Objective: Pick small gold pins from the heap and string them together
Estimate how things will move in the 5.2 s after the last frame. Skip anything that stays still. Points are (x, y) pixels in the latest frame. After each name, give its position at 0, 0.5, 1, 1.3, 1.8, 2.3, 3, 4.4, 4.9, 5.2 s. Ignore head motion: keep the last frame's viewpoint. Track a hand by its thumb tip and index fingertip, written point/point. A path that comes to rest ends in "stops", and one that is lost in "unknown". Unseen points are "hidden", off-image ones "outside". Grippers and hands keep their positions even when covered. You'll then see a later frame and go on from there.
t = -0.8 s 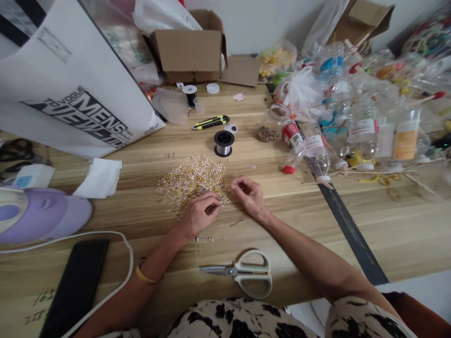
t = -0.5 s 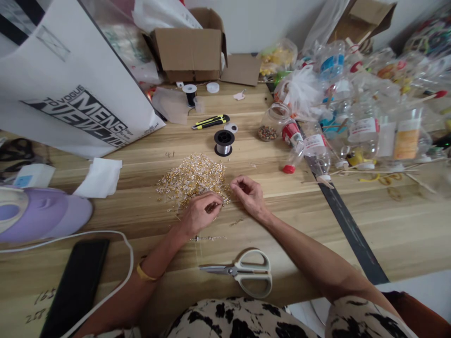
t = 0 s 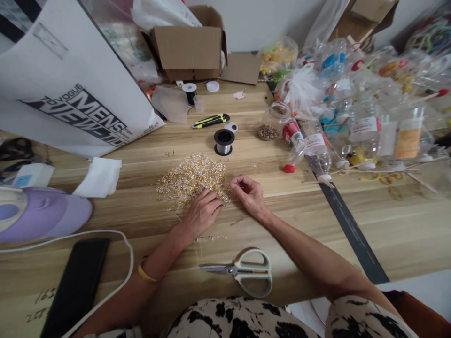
right hand: (231, 185)/(232, 188) (232, 185)/(233, 188) (232, 185)/(233, 188) (232, 185)/(233, 187) (233, 185)/(233, 187) (233, 185)/(234, 187) (235, 179)/(236, 183) stops

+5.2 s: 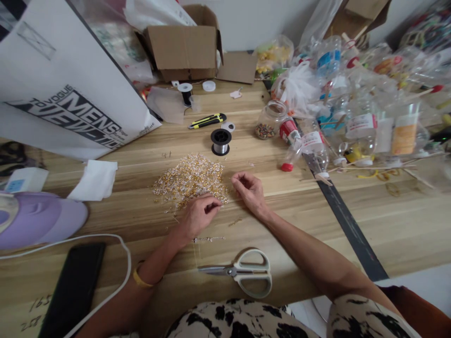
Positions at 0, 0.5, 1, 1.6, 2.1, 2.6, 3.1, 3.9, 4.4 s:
thin strand of linked gold pins: (232, 180) (229, 183) (229, 183) (229, 183) (226, 186) (222, 190) stops
left hand: (217, 207)/(221, 209) (217, 209)/(222, 208) (217, 209)/(216, 213) (215, 209)/(215, 213) (214, 218)/(215, 224) (192, 188)/(194, 191) (191, 191)/(193, 193) (202, 195)/(203, 200) (173, 183)/(175, 184)
right hand: (233, 180)/(233, 183) (230, 183)/(231, 185) (230, 184)/(230, 187) (230, 184)/(230, 187) (228, 187)/(228, 190) (224, 192)/(225, 195) stops

